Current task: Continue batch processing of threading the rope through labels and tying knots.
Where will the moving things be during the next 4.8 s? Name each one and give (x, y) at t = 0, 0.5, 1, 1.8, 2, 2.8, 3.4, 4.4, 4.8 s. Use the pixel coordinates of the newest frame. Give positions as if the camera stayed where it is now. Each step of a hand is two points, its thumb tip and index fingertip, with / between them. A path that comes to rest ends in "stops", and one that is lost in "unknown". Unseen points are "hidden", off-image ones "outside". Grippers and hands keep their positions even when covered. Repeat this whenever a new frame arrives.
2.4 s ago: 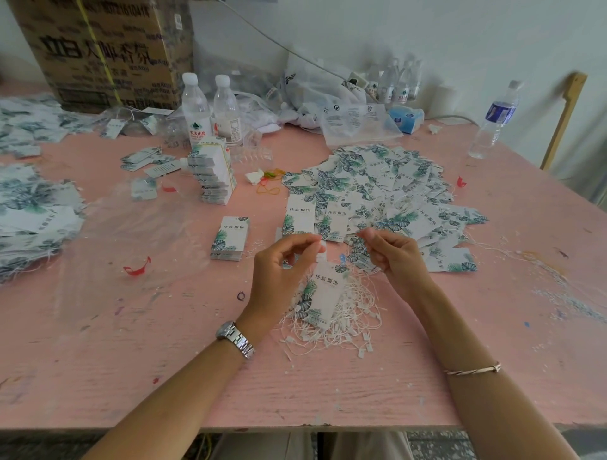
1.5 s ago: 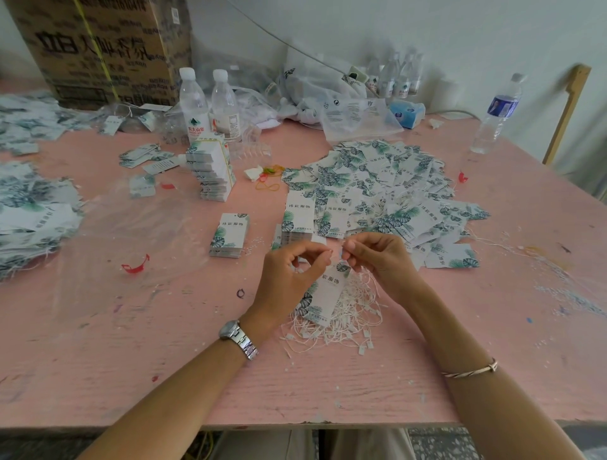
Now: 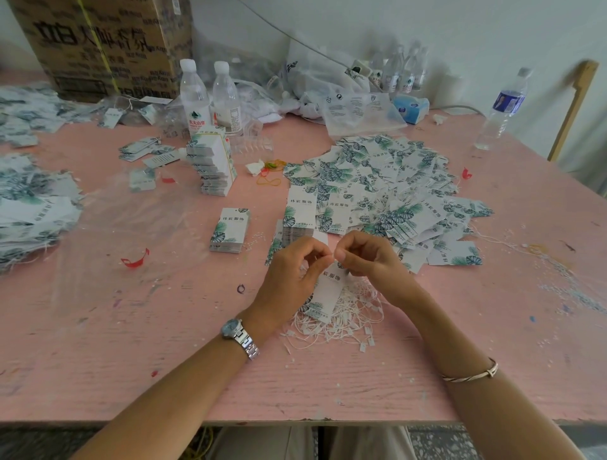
white leaf-print label set: (324, 292) (324, 292) (326, 292) (335, 287) (332, 276) (387, 204) (417, 217) stops
thin white string: (334, 255) (331, 257) (335, 253) (367, 234) (350, 231) hidden hidden hidden hidden
thin white string: hidden hidden hidden hidden hidden hidden hidden (319, 261) (333, 234)
left hand: (332, 256)/(328, 255) (329, 258)/(324, 259) (333, 250)/(326, 251) (336, 260)/(341, 244) (330, 249)/(332, 230) (305, 229)/(301, 220) (305, 257)/(313, 255) (318, 243)/(315, 242) (304, 233)/(300, 246)
right hand: (336, 254)/(338, 257) (331, 256)/(334, 259) (335, 249)/(338, 254) (380, 215)/(383, 221) (369, 220)/(366, 223) (395, 215)/(398, 212) (414, 230)/(426, 217) (320, 263)/(316, 260) (356, 229)/(349, 235)

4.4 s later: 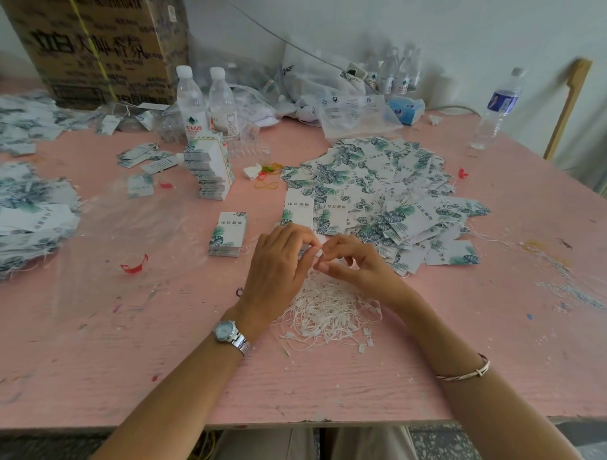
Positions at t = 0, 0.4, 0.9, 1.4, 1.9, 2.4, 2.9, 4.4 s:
white leaf-print paper label: (299, 209) (299, 209) (299, 209) (299, 209) (299, 209) (298, 210) (305, 216) (340, 271)
thin white string: (317, 263) (330, 236) (370, 236) (332, 257) (334, 254) (339, 246) (344, 236) hidden
left hand: (315, 245)/(312, 244) (301, 236)/(298, 249) (329, 259)/(318, 265) (329, 258)/(333, 247) (307, 238)/(302, 229) (282, 229)/(283, 223) (292, 223)/(290, 222) (324, 249)/(322, 231)
right hand: (318, 265)/(314, 262) (352, 231)/(346, 237) (400, 205)/(396, 210) (329, 262)/(333, 272) (337, 251)/(335, 255) (340, 245)/(340, 250) (345, 235)/(352, 248) (348, 235)/(344, 239)

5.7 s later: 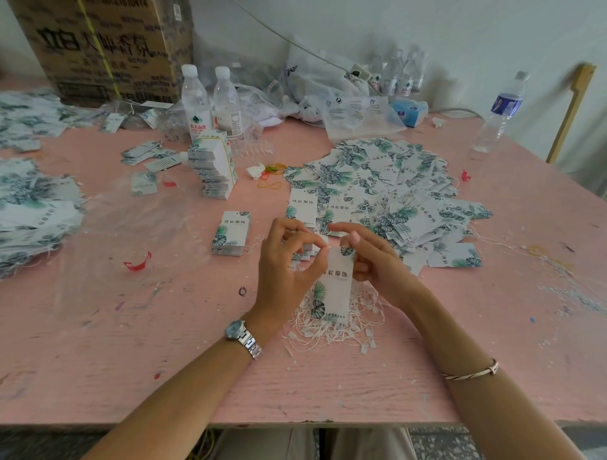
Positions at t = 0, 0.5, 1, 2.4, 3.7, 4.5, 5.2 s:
white leaf-print paper label: (333, 284) (337, 281) (337, 284) (344, 278) (343, 278) (341, 283) (332, 284)
translucent leaf-print label: (231, 230) (231, 230) (234, 227) (266, 203) (352, 275) (337, 281) (327, 282)
thin white string: (334, 240) (337, 245) (336, 246) (343, 238) hidden (359, 239) (336, 237)
left hand: (326, 246)/(321, 244) (280, 220)/(278, 221) (239, 229)/(211, 225) (263, 210)/(243, 188) (338, 249)/(338, 230) (321, 243)/(321, 245) (322, 240)/(324, 233)
right hand: (347, 231)/(328, 227) (342, 246)/(341, 250) (338, 247)/(338, 250) (349, 239)/(345, 244) (344, 243)/(337, 244) (372, 237)/(377, 232) (351, 239)/(338, 231)

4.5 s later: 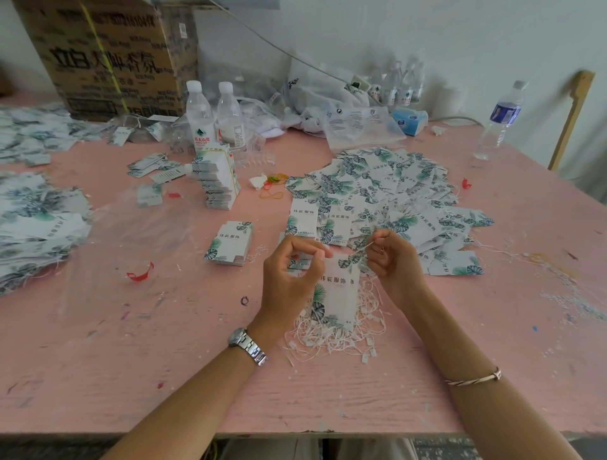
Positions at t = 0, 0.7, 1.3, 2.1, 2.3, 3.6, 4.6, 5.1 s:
translucent leaf-print label: (334, 291) (327, 292) (328, 295) (330, 299) (331, 299) (334, 301) (339, 296) (345, 286)
thin white string: (358, 248) (336, 246) (335, 255) (338, 265) (337, 266) (337, 268) (362, 242) (365, 240)
left hand: (321, 252)/(321, 255) (322, 250)/(324, 242) (331, 259)/(330, 259) (340, 270)/(333, 269) (339, 270)/(332, 269) (333, 268)/(332, 268) (335, 266)/(333, 241) (343, 272)/(344, 262)
right hand: (372, 246)/(376, 241) (351, 248)/(338, 240) (340, 255)/(337, 255) (340, 265)/(340, 270) (339, 266)/(339, 272) (338, 268)/(339, 271) (372, 231)/(376, 235) (376, 227)/(376, 230)

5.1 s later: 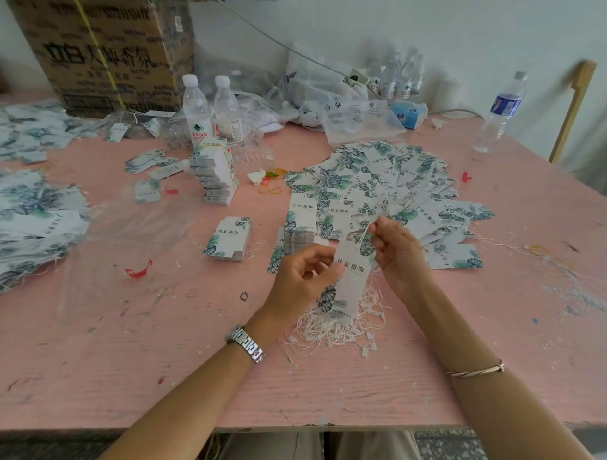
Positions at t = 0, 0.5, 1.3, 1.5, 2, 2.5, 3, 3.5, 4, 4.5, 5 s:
white leaf-print paper label: (346, 282) (326, 247) (416, 217) (414, 217) (398, 221) stops
translucent leaf-print label: (344, 280) (326, 247) (416, 217) (414, 217) (398, 221) stops
thin white string: hidden hidden hidden hidden hidden hidden (335, 257) (328, 254) (335, 245) (357, 228) (368, 242)
left hand: (343, 267)/(343, 256) (315, 242)/(307, 244) (328, 252)/(326, 254) (330, 256)/(327, 258) (323, 249)/(325, 254) (327, 258)/(327, 257) (335, 263)/(334, 258) (330, 258)/(326, 258) (312, 246)/(312, 250) (314, 246)/(315, 237) (339, 266)/(336, 274)
right hand: (376, 221)/(376, 224) (341, 242)/(334, 234) (398, 237)/(411, 216) (397, 240)/(404, 220) (320, 276)/(318, 272) (324, 270)/(328, 270) (336, 249)/(338, 251) (329, 257)/(325, 253) (351, 248)/(350, 255) (395, 212)/(396, 219) (403, 209)/(402, 220)

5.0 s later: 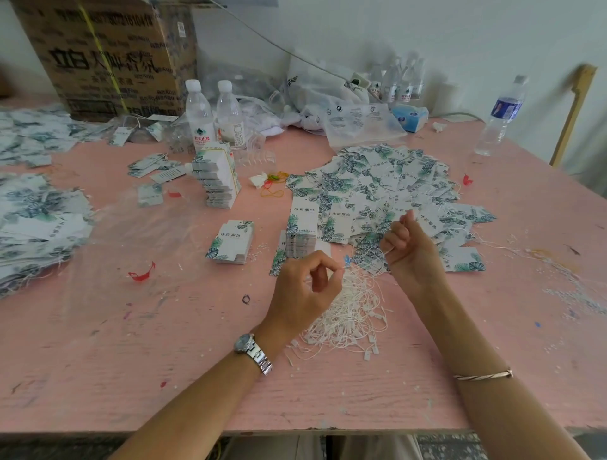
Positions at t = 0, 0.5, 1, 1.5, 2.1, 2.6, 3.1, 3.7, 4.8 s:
white leaf-print paper label: (303, 215) (303, 215) (303, 215) (304, 215) (309, 223) (352, 251) (332, 274) (344, 279) (338, 287)
thin white string: (370, 246) (341, 258) (338, 258) (341, 255) (344, 247) hidden hidden hidden hidden
left hand: (341, 269)/(338, 277) (338, 260)/(345, 246) (333, 257)/(330, 254) (290, 242)/(290, 216) (298, 227)/(300, 223) (345, 268)/(344, 267) (315, 242)/(309, 234) (324, 251)/(324, 250) (329, 253)/(326, 256)
right hand: (405, 213)/(404, 223) (340, 260)/(344, 270) (340, 261)/(341, 264) (344, 257)/(345, 258) (347, 250)/(350, 251) (362, 234)/(363, 235) (339, 253)/(341, 255) (345, 248)/(341, 246) (345, 264)/(338, 254)

